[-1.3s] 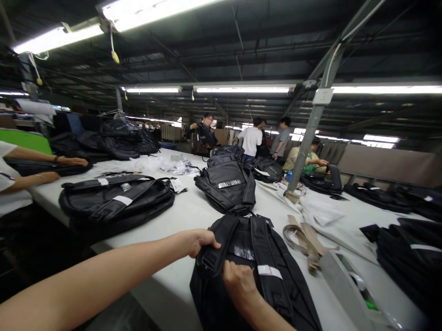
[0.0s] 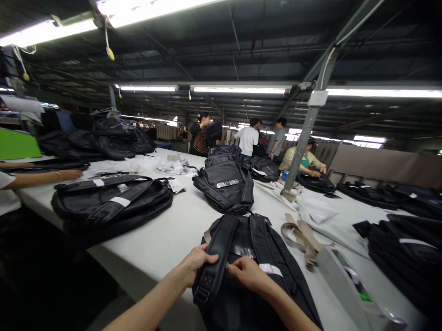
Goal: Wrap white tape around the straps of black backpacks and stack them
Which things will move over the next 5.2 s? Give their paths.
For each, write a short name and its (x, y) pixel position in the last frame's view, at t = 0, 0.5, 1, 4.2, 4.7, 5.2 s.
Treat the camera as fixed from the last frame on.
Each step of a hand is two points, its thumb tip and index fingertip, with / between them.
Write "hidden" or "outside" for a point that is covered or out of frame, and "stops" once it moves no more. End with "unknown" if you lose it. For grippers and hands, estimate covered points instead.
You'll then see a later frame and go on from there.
black backpack: (249, 275) (243, 274) (243, 270) (244, 257) (244, 257) (240, 267)
white paper wrapping strip: (207, 238) (228, 260) (221, 247) hidden hidden (223, 257)
small piece of clear tape: hidden hidden hidden hidden (394, 303) outside
right hand: (228, 266)/(233, 278) (242, 264)/(234, 260) (220, 246)/(218, 249) (382, 293)/(386, 310) (402, 306)/(407, 319) outside

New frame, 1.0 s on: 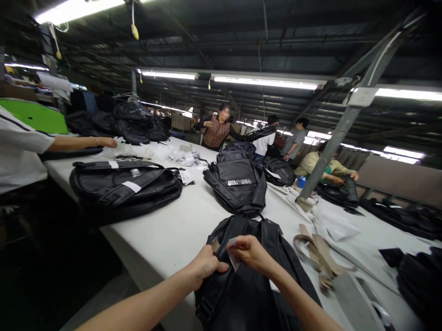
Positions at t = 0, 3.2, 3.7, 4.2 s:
black backpack: (249, 278) (251, 263) (251, 263) (246, 274)
white paper wrapping strip: (231, 252) hidden hidden (231, 262)
right hand: (230, 251)/(228, 254) outside outside outside

